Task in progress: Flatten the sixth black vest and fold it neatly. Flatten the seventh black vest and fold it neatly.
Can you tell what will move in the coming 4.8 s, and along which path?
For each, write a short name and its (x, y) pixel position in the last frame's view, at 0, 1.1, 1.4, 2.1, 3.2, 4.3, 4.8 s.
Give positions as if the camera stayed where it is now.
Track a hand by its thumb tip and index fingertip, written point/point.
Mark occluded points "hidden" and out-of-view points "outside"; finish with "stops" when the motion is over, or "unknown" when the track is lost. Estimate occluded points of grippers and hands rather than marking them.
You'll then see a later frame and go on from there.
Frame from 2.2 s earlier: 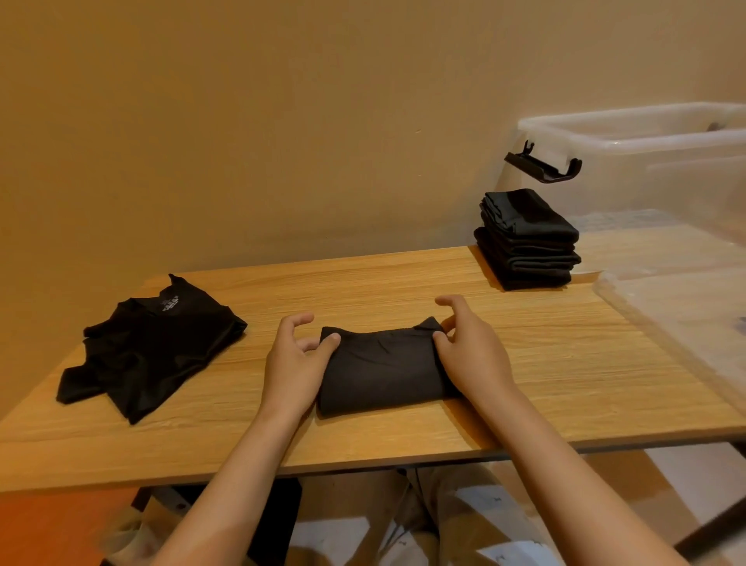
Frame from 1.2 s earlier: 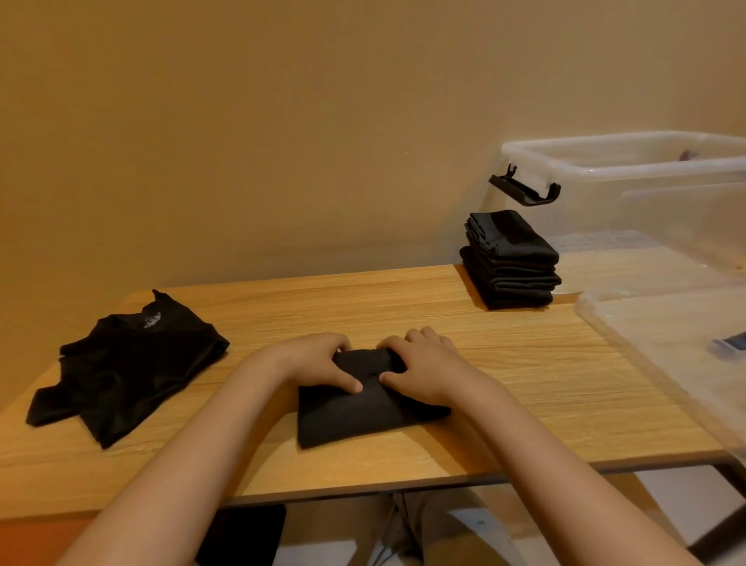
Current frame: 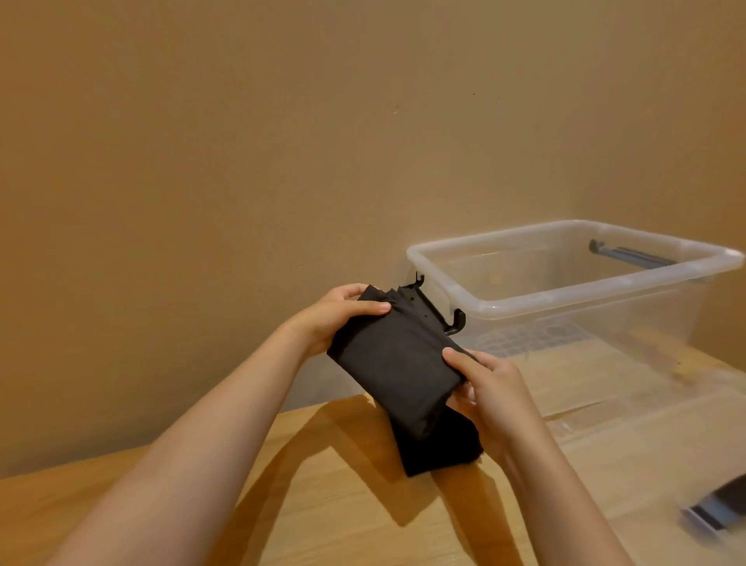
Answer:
folded black vest: (399, 358) (430, 372) (431, 360) (417, 354) (425, 360) stops
black V-neck vest: hidden hidden hidden hidden outside (251, 528) (234, 524)
left hand: (388, 308)/(388, 303) (437, 326)/(438, 315) (442, 312)/(439, 293) (367, 355)/(359, 331) outside (267, 453)/(244, 420) (250, 448)/(249, 442)
right hand: (441, 350)/(437, 349) (456, 365)/(471, 373) (459, 362)/(473, 376) (432, 373)/(433, 375) outside (297, 452)/(303, 425) (295, 462)/(285, 456)

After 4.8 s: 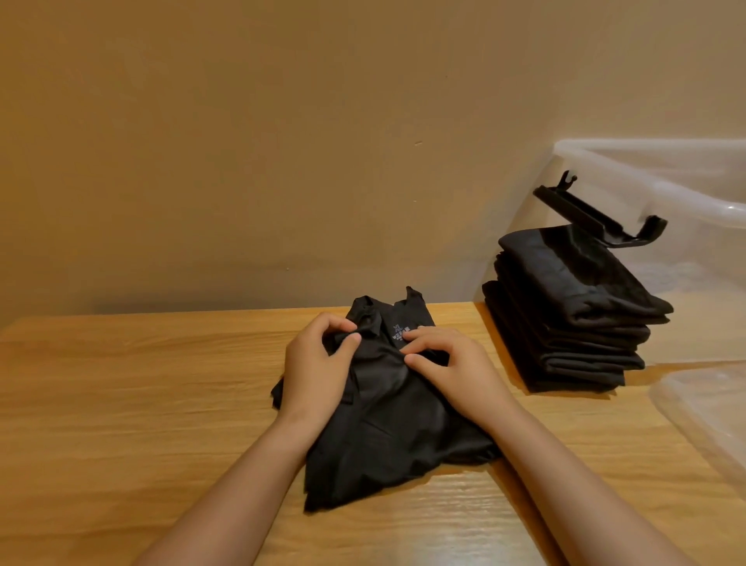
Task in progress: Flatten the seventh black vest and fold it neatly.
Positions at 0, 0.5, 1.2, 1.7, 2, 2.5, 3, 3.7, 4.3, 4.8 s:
black V-neck vest: (382, 403) (379, 401) (379, 403) (375, 408) (382, 415) (373, 460) (290, 561) (276, 547) (388, 468) (454, 418)
left hand: (356, 333)/(357, 326) (355, 322)/(346, 327) (363, 324)/(355, 318) (365, 350)/(366, 318) (373, 357)/(351, 345) (337, 418)/(341, 405) (206, 412)/(184, 404) (236, 243)/(195, 187) (374, 359)/(402, 328) (327, 388)/(339, 368)
right hand: (403, 356)/(393, 348) (399, 348)/(392, 335) (389, 358)/(386, 352) (381, 363)/(375, 354) (380, 358)/(381, 290) (340, 445)/(314, 380) (323, 455)/(360, 464) (296, 444)/(307, 336) (523, 88)/(455, 163) outside/(670, 18)

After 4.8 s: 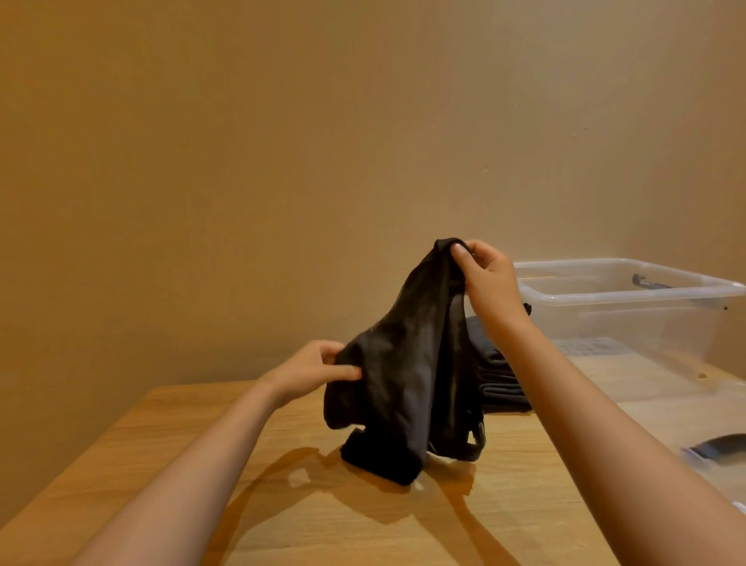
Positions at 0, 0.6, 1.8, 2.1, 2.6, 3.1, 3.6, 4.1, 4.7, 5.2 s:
black V-neck vest: (410, 373) (344, 319) (360, 405) (358, 411) (349, 435) (349, 461) (330, 444) (327, 446) (376, 460) (378, 459)
left hand: (362, 372)/(367, 369) (304, 221)/(291, 221) (325, 261)/(326, 265) (313, 290)/(313, 289) (323, 352)/(324, 355) (383, 419)/(382, 394) (431, 453)/(437, 450) (400, 424)/(411, 422) (402, 387)/(418, 385) (421, 399)/(420, 373)
right hand: (454, 246)/(441, 256) (473, 159)/(458, 166) (426, 391)/(426, 393) (449, 397)/(451, 390) (446, 401)/(452, 403) (419, 441)/(432, 439) (432, 442)/(424, 439) (435, 424)/(430, 436) (429, 406)/(431, 402) (426, 398)/(433, 385)

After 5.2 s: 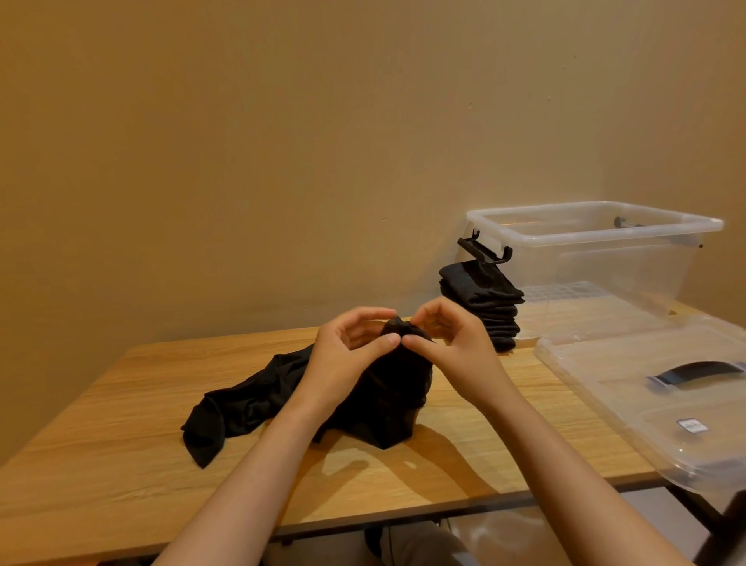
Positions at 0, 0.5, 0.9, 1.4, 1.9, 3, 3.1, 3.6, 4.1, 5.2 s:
black V-neck vest: (356, 397) (353, 405) (325, 391) (320, 394) (317, 396) (319, 296) (314, 281) (319, 266) (326, 235) (335, 121)
left hand: (398, 338)/(397, 313) (396, 348)/(397, 319) (338, 449)/(339, 424) (321, 445)/(320, 439) (316, 447)/(333, 450) (217, 119)/(220, 132) (195, 86)/(201, 94) outside/(149, 18) outside outside
right hand: (402, 338)/(409, 324) (402, 336)/(398, 321) (396, 371)/(396, 360) (399, 388)/(399, 378) (391, 401)/(391, 392) (444, 106)/(442, 109) (452, 80)/(450, 85) (475, 8)/(467, 6) outside outside

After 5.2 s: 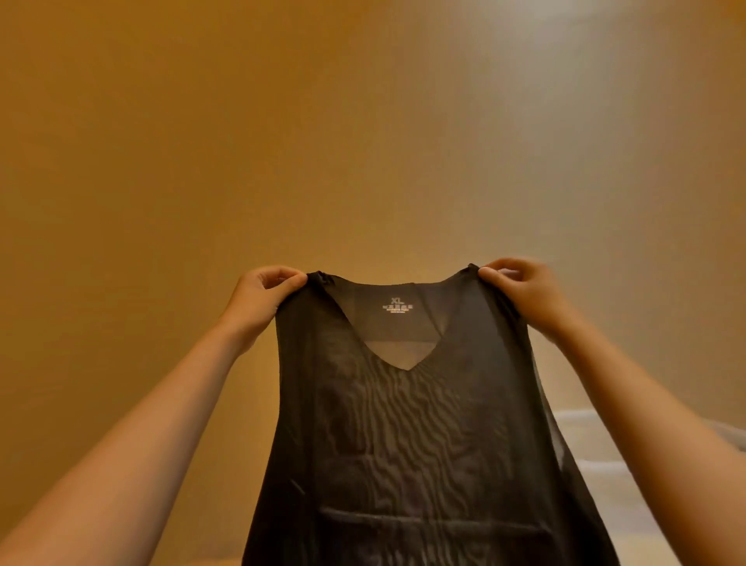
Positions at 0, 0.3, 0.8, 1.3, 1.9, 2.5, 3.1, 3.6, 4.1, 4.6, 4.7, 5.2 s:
black V-neck vest: (414, 455) (395, 472) (398, 506) outside outside outside outside outside outside outside outside outside
left hand: (305, 274)/(311, 281) (325, 361)/(328, 370) (338, 395)/(340, 401) (358, 482)/(352, 470) outside outside outside outside outside outside outside outside
right hand: (478, 267)/(474, 274) (448, 356)/(447, 365) (437, 388)/(437, 394) (433, 467)/(438, 451) outside outside outside outside outside outside outside outside

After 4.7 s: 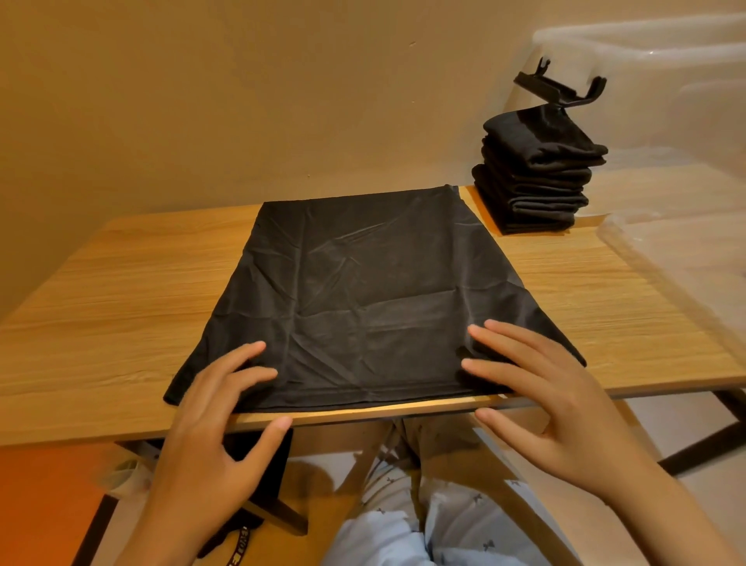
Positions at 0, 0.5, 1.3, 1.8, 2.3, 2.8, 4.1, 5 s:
black V-neck vest: (369, 296) (370, 301) (371, 315) (378, 301) (369, 291) (377, 397) (378, 465) (375, 311)
left hand: (287, 418)/(284, 370) (276, 415)/(232, 340) (202, 440)/(220, 395) (167, 426)/(186, 396) (125, 399)/(147, 390) (82, 500)/(84, 540) (73, 531)/outside (129, 178)/(137, 171)
right hand: (477, 407)/(461, 361) (489, 398)/(506, 328) (558, 398)/(527, 357) (632, 351)/(602, 317) (628, 310)/(606, 284) outside/(744, 432) (699, 481)/(694, 519) (613, 122)/(604, 102)

